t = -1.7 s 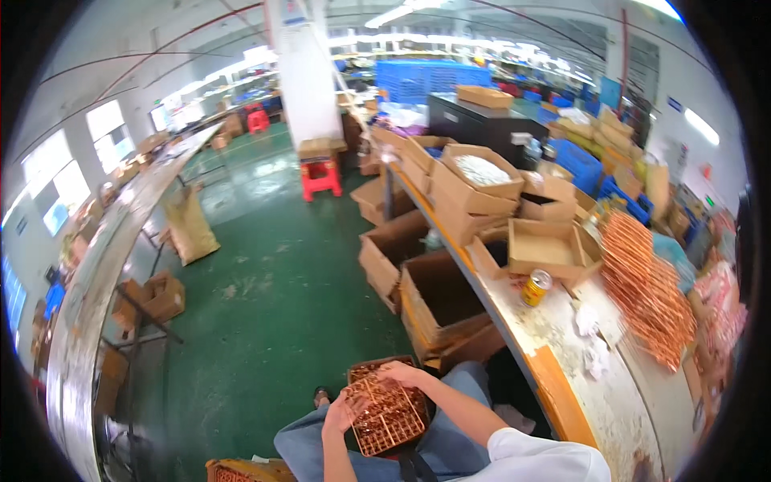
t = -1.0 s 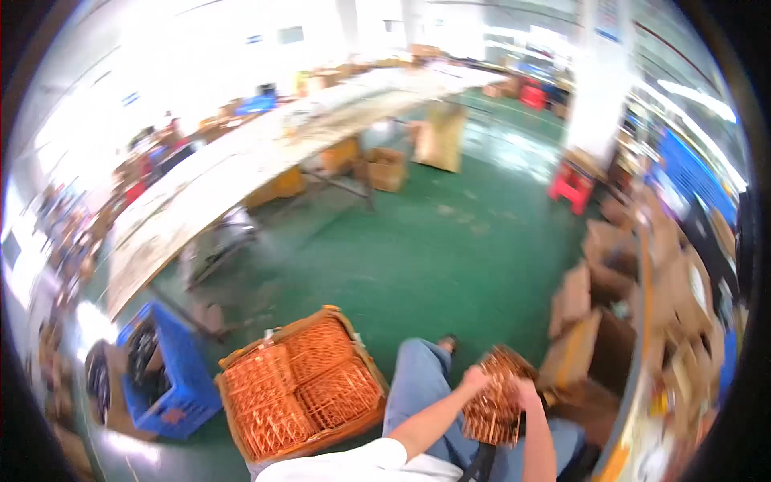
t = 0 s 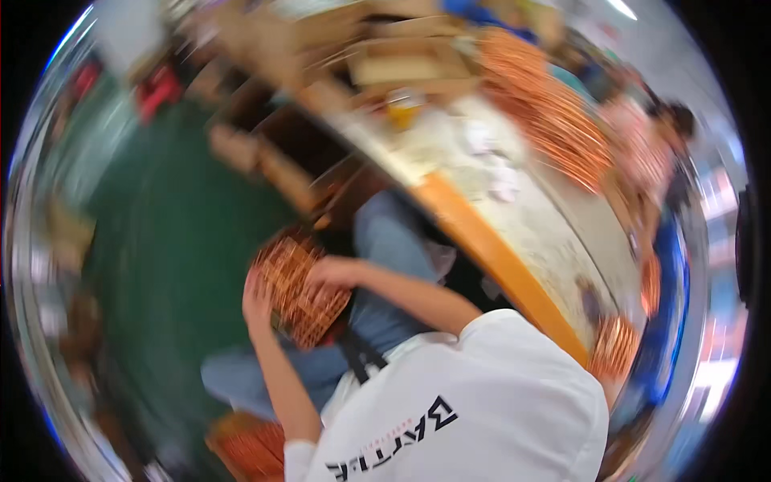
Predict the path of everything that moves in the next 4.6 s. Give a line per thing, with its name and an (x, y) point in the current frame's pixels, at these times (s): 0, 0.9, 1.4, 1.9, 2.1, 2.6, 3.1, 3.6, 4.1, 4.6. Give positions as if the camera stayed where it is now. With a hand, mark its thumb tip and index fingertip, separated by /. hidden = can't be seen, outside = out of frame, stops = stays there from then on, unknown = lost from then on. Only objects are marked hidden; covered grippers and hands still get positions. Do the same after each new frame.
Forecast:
copper-colored plastic ring frame: (301, 293) (618, 341) (614, 336) stops
copper-colored plastic ring frame: hidden hidden (656, 332) (286, 240) (261, 243) (268, 287) (266, 275) (267, 275) stops
left hand: (253, 281)/(253, 268) (184, 268)/(192, 243) (573, 271)/(572, 278) (299, 307)/(274, 278) (287, 283)/(255, 272) (286, 290)/(249, 302) (283, 299)/(268, 294) (271, 298)/(266, 297) (272, 297)/(266, 297) (268, 304)/(268, 299)
right hand: (316, 287)/(308, 289) (613, 336)/(636, 338) (652, 357)/(650, 351) (355, 287)/(343, 257) (302, 266)/(296, 261) (290, 274)/(284, 272) (292, 279)/(286, 270) (287, 280)/(286, 278) (284, 284)/(285, 276) (284, 280)/(282, 271)

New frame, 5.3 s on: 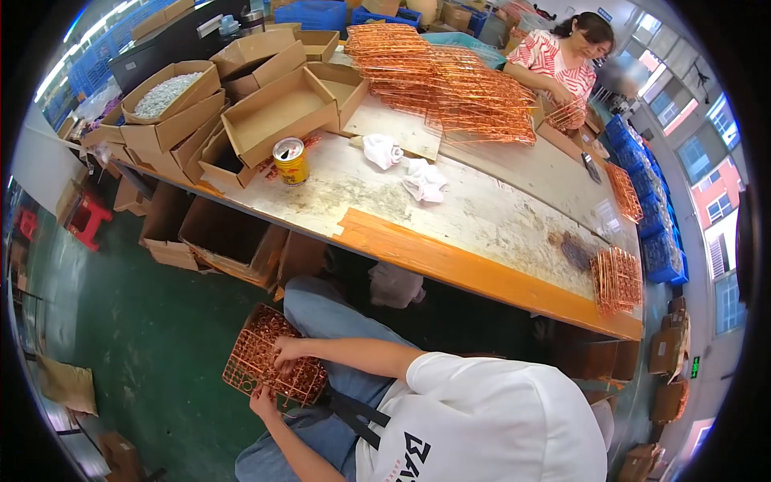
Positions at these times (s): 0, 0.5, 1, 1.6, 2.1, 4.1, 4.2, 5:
copper-colored plastic ring frame: (273, 365) (277, 369) (285, 366) (292, 384) (288, 373) (614, 275) stops
copper-colored plastic ring frame: hidden hidden hidden hidden hidden (469, 75) (471, 70) (620, 270)
left hand: (266, 384)/(263, 384) (264, 382)/(263, 382) (264, 376)/(268, 373) (259, 383)/(263, 379) (266, 383)/(263, 384) (287, 317)/(286, 306) (283, 316)/(283, 307) (395, 262)/(398, 257)
right hand: (278, 368)/(274, 366) (273, 364)/(277, 362) (275, 350)/(276, 351) (272, 358)/(274, 357) (272, 358)/(274, 358) (510, 73)/(504, 76) (504, 71)/(503, 75) (632, 264)/(637, 262)

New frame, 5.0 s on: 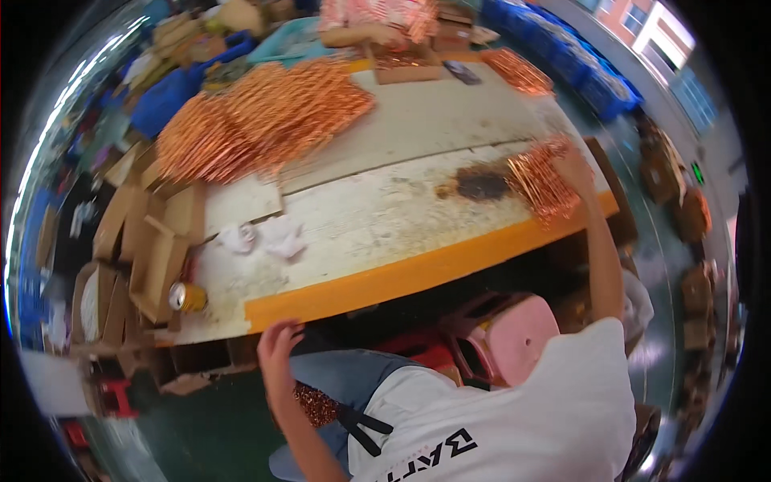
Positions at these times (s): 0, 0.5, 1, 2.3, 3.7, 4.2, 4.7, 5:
copper-colored plastic ring frame: (545, 166) (293, 370) (273, 451) (275, 431) (283, 428) (294, 428) (301, 419) (301, 420)
left hand: (290, 332)/(293, 323) (330, 404)/(305, 386) (307, 456)/(303, 462) (293, 442)/(290, 440) (292, 443)/(288, 440) (294, 443)/(292, 441) (299, 426)/(300, 430) (304, 430)/(302, 430)
right hand: (555, 153)/(561, 145) (331, 377)/(317, 361) (292, 431)/(286, 430) (296, 418)/(282, 415) (296, 419)/(292, 415) (291, 415)/(286, 413) (299, 410)/(295, 406) (297, 418)/(293, 414)

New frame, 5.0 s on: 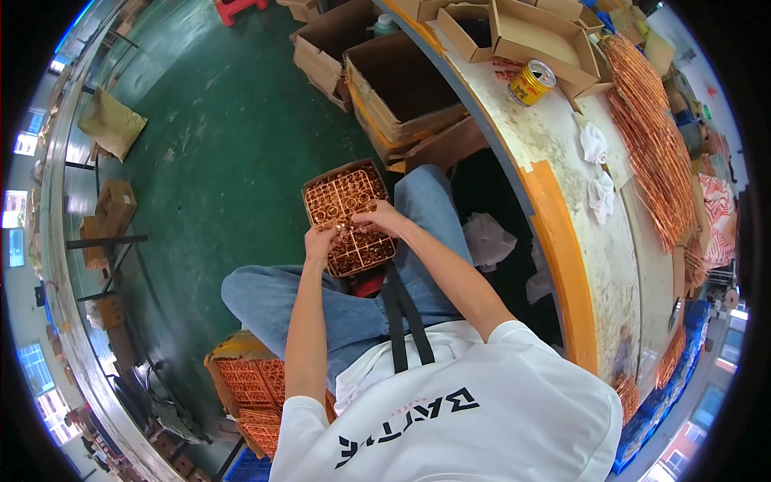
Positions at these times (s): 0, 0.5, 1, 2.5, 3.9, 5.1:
copper-colored plastic ring frame: (351, 222) (353, 215) (369, 222) (356, 233) (355, 221) (617, 405)
left hand: (336, 228)/(331, 224) (328, 213)/(332, 207) (337, 218)/(331, 214) (329, 223)/(324, 224) (327, 213)/(335, 214) (440, 242)/(441, 244)
right hand: (356, 218)/(356, 211) (370, 211)/(366, 204) (369, 202)/(366, 200) (365, 208)/(363, 205) (374, 198)/(371, 196) (678, 278)/(683, 279)

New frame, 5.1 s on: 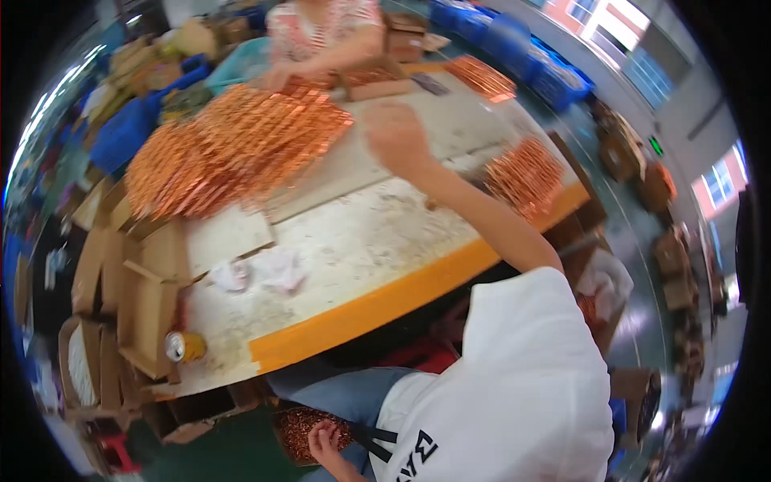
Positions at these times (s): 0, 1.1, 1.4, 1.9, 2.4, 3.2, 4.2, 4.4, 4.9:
copper-colored plastic ring frame: hidden (535, 176) (554, 150) (297, 445) (307, 476) (304, 452) (315, 454) stops
left hand: (324, 429)/(326, 424) (378, 377)/(381, 370) (381, 375)/(383, 368) (333, 460)/(309, 454) outside (319, 461)/(314, 461) stops
right hand: (383, 133)/(387, 122) (537, 196)/(541, 180) (567, 171)/(573, 162) (343, 434)/(301, 422) (306, 467)/(302, 466) (308, 449)/(307, 447) (307, 449)/(304, 447) (305, 445)/(304, 439) (307, 441)/(306, 441)

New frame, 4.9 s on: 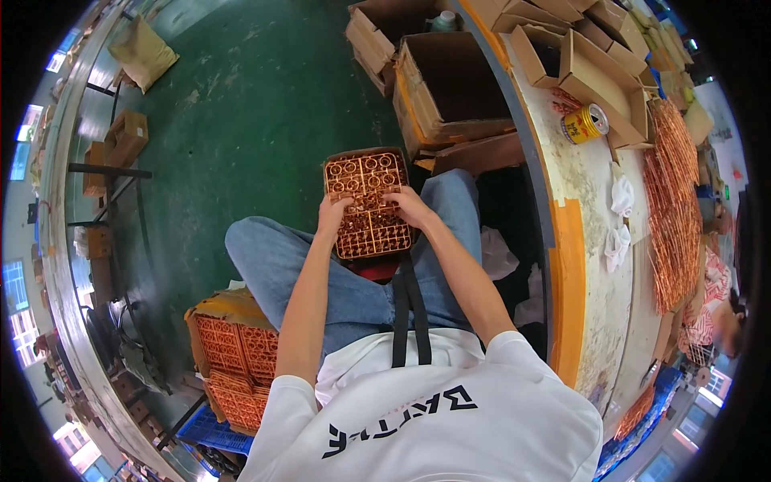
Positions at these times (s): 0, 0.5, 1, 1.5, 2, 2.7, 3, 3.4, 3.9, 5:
copper-colored plastic ring frame: (367, 205) (366, 212) (369, 224) (369, 223) (372, 224) (370, 238) (371, 237) (370, 238) (370, 242) (442, 225)
left hand: (350, 200)/(347, 193) (344, 192)/(342, 190) (351, 205)/(346, 207) (350, 209)/(346, 202) (351, 201)/(348, 199) (350, 204)/(348, 206) (352, 202)/(341, 203) (350, 203)/(347, 200) (349, 208)/(343, 203) (384, 156)/(404, 162)
right hand: (384, 196)/(385, 195) (388, 197)/(385, 197) (378, 198)/(379, 197) (379, 200)/(382, 198) (384, 189)/(382, 181) (376, 201)/(380, 201) (377, 190)/(377, 195) (372, 195)/(369, 197) (378, 201)/(373, 201) (493, 255)/(477, 251)

